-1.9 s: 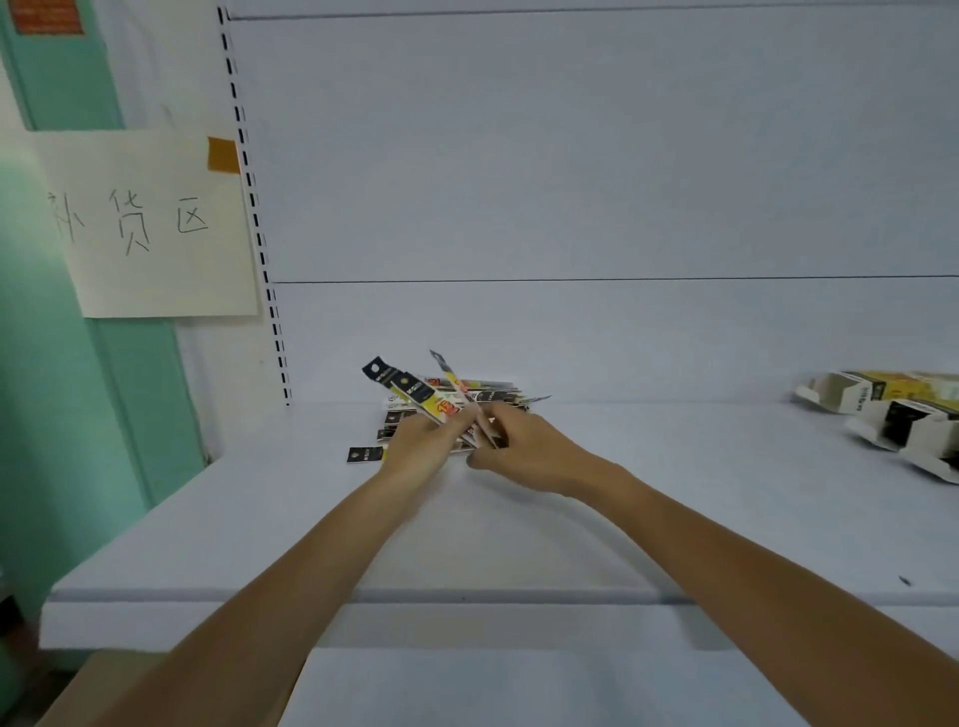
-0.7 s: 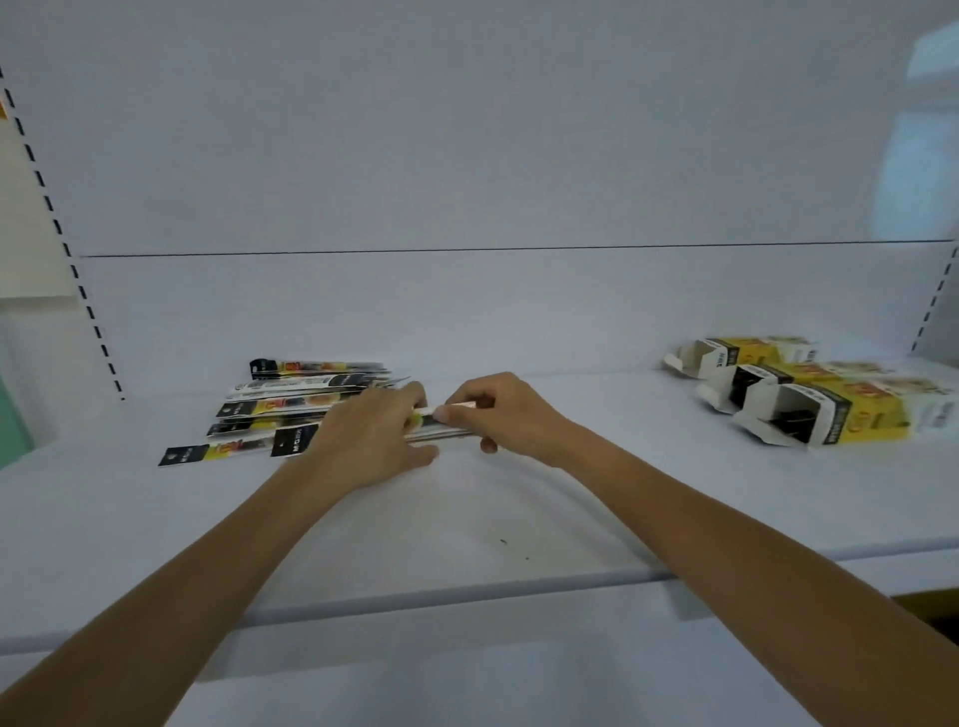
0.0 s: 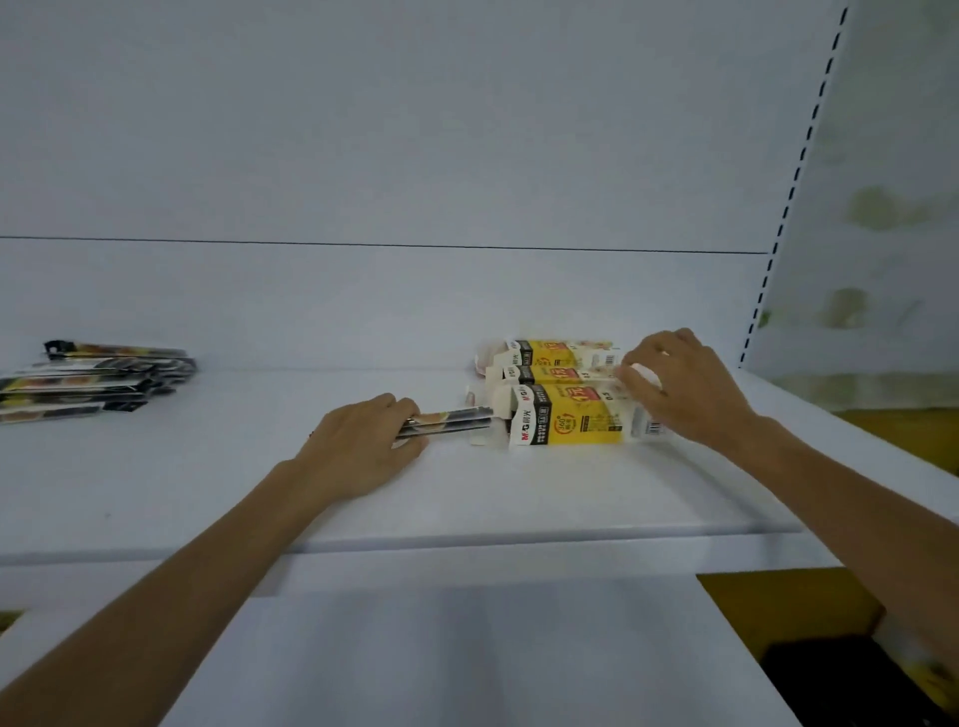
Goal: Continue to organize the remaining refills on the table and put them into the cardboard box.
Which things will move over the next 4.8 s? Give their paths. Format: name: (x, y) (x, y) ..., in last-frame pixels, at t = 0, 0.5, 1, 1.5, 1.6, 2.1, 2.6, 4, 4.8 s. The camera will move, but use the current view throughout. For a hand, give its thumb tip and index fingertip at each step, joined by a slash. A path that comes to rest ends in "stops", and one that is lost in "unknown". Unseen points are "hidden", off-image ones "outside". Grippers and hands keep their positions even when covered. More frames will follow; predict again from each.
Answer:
bunch of packaged pen refills: (427, 424) (480, 411) (482, 420) (493, 423) hidden hidden hidden hidden hidden
bunch of packaged pen refills: hidden hidden hidden hidden hidden hidden (16, 417) outside outside
left hand: (428, 424)/(421, 411) (461, 397)/(475, 412) (459, 401)/(445, 365) (472, 412)/(490, 407) (490, 415)/(511, 408) (496, 419)/(518, 408) (373, 424)/(381, 416) outside outside
right hand: (619, 366)/(631, 370) (625, 399)/(625, 379) (625, 396)/(624, 375) (624, 399)/(622, 380) (624, 400)/(622, 379) (620, 406)/(629, 384) (498, 312)/(505, 292) (98, 387)/(96, 388) (57, 401)/(61, 391)

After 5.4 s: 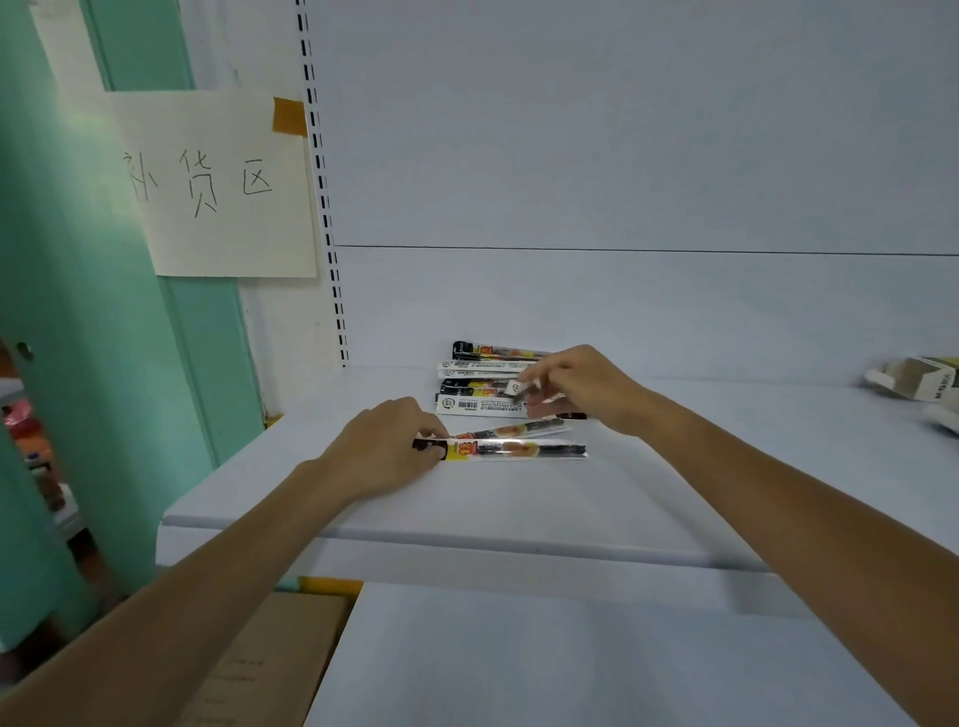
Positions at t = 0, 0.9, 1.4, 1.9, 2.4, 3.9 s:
bunch of packaged pen refills: (501, 447) (469, 441) (522, 416) (607, 415) outside outside
left hand: (444, 437)/(455, 429) (474, 454)/(451, 421) (494, 430)/(476, 436) (598, 429)/(573, 415) (929, 437)/(892, 408) outside
right hand: (544, 382)/(515, 388) (488, 443)/(493, 431) (572, 340)/(563, 377) (615, 378)/(625, 407) (905, 427)/(901, 430) outside

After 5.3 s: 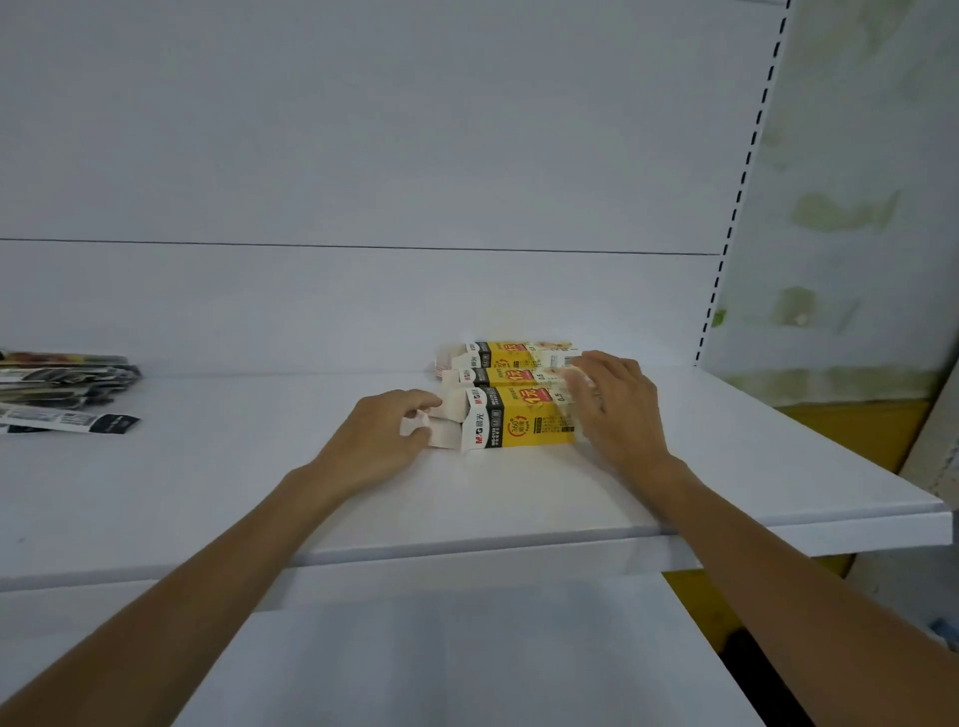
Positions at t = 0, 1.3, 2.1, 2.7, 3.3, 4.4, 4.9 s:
bunch of packaged pen refills: (57, 420) (24, 419) outside outside outside outside (15, 438)
yellow cardboard refill box: (530, 415) hidden hidden hidden hidden (14, 424) (14, 424)
left hand: (424, 423)/(440, 397) outside outside outside outside outside outside
right hand: (569, 368)/(571, 364) (5, 418)/(23, 409) (18, 385)/(23, 408) (20, 382)/(40, 401) outside outside outside

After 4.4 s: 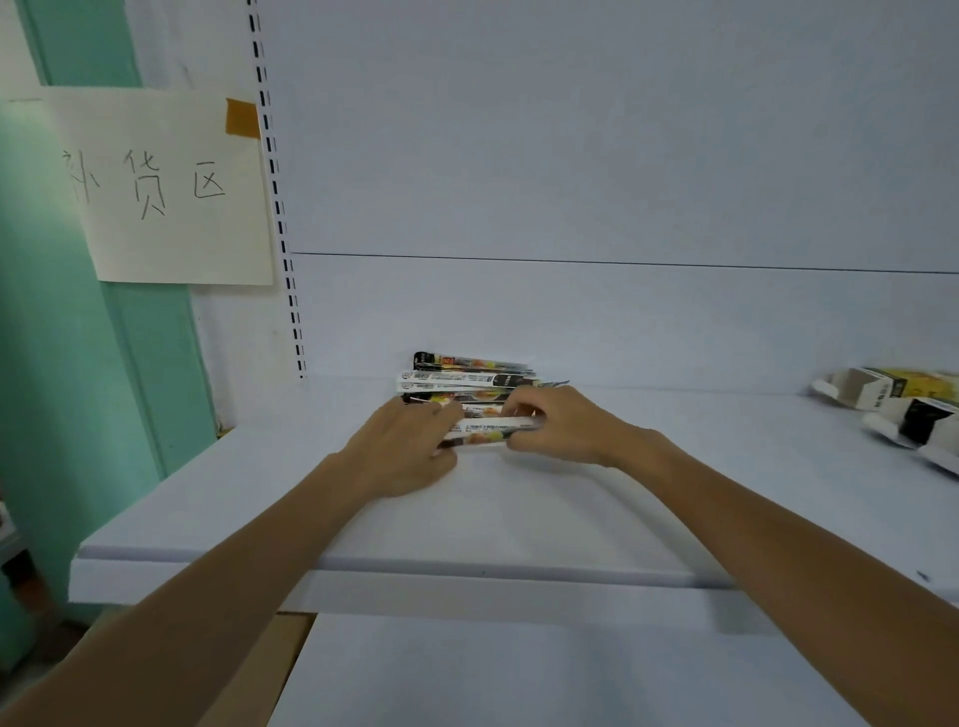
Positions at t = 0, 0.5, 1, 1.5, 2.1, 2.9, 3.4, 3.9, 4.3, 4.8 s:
bunch of packaged pen refills: (479, 430) (505, 435) (496, 428) (597, 415) (930, 435) outside outside hidden hidden hidden
yellow cardboard refill box: (945, 442) (945, 442) (945, 442) (945, 442) outside outside outside outside outside outside
left hand: (455, 434)/(455, 419) (502, 444)/(478, 418) (504, 447)/(489, 410) (591, 417)/(587, 393) (904, 431)/(919, 398) outside/(958, 412) outside/(928, 393) outside outside outside
right hand: (501, 440)/(505, 428) (536, 402)/(543, 405) (498, 426)/(544, 441) (623, 372)/(618, 398) outside outside outside outside outside outside

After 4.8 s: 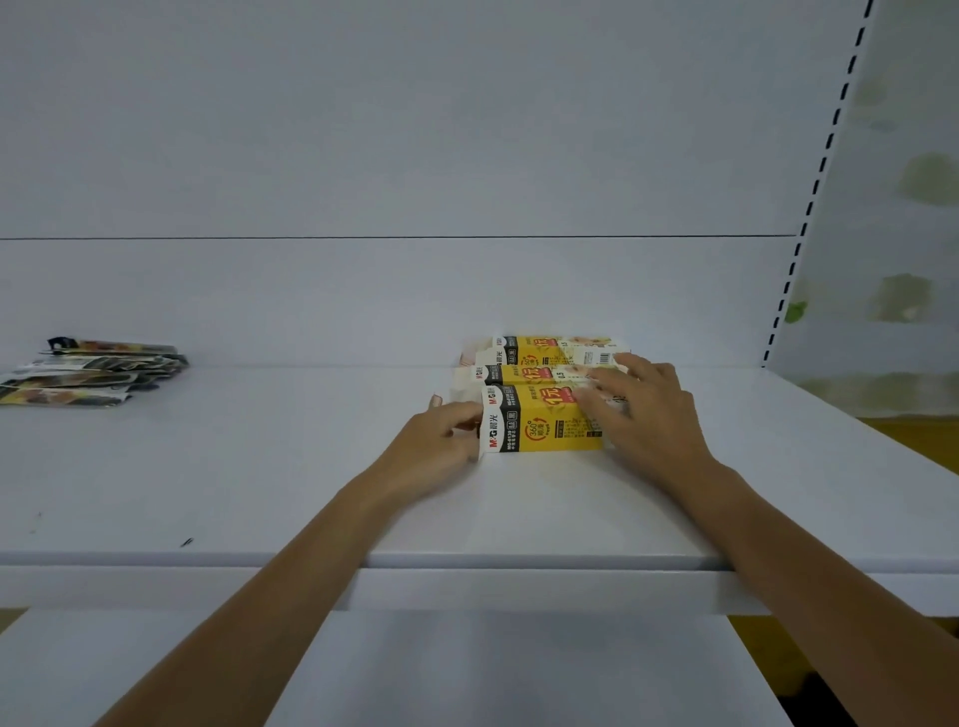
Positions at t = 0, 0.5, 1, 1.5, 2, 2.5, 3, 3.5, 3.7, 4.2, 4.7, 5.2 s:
bunch of packaged pen refills: hidden hidden hidden hidden hidden (50, 396) (50, 396) (46, 400) (35, 399) outside outside outside
left hand: (482, 437)/(515, 419) (486, 444)/(507, 404) (489, 430)/(507, 410) (489, 434)/(511, 409) (480, 432)/(513, 414) (216, 418)/(244, 426) outside outside/(30, 383) outside/(3, 394) outside outside outside
right hand: (579, 384)/(584, 368) (573, 383)/(573, 379) (574, 384)/(571, 378) (579, 384)/(572, 380) (578, 380)/(577, 374) (333, 326)/(326, 285) (94, 372)/(103, 349) (99, 374)/(105, 365) (116, 358)/(118, 350) (57, 403)/(70, 407) (41, 417)/(46, 413) (36, 408)/(44, 416)

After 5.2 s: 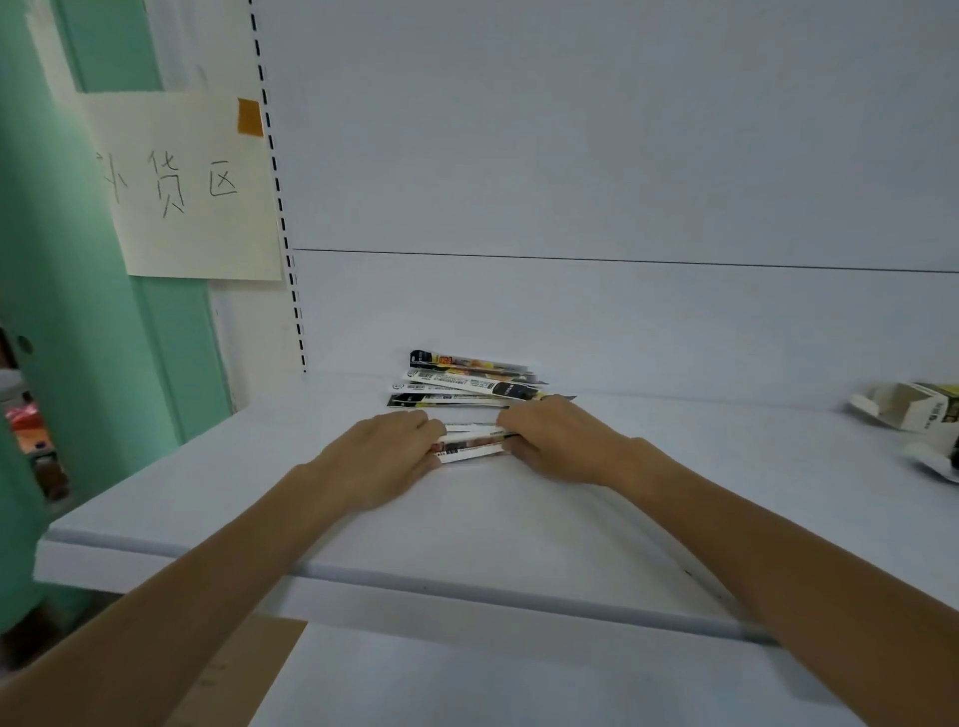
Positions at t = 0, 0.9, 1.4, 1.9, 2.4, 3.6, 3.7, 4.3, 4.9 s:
bunch of packaged pen refills: (469, 442) (716, 419) outside outside outside hidden hidden hidden hidden
left hand: (444, 448)/(436, 433) (707, 424)/(704, 390) outside outside/(954, 477) outside outside outside outside outside
right hand: (508, 433)/(517, 443) (768, 375)/(798, 414) outside outside outside outside outside outside outside

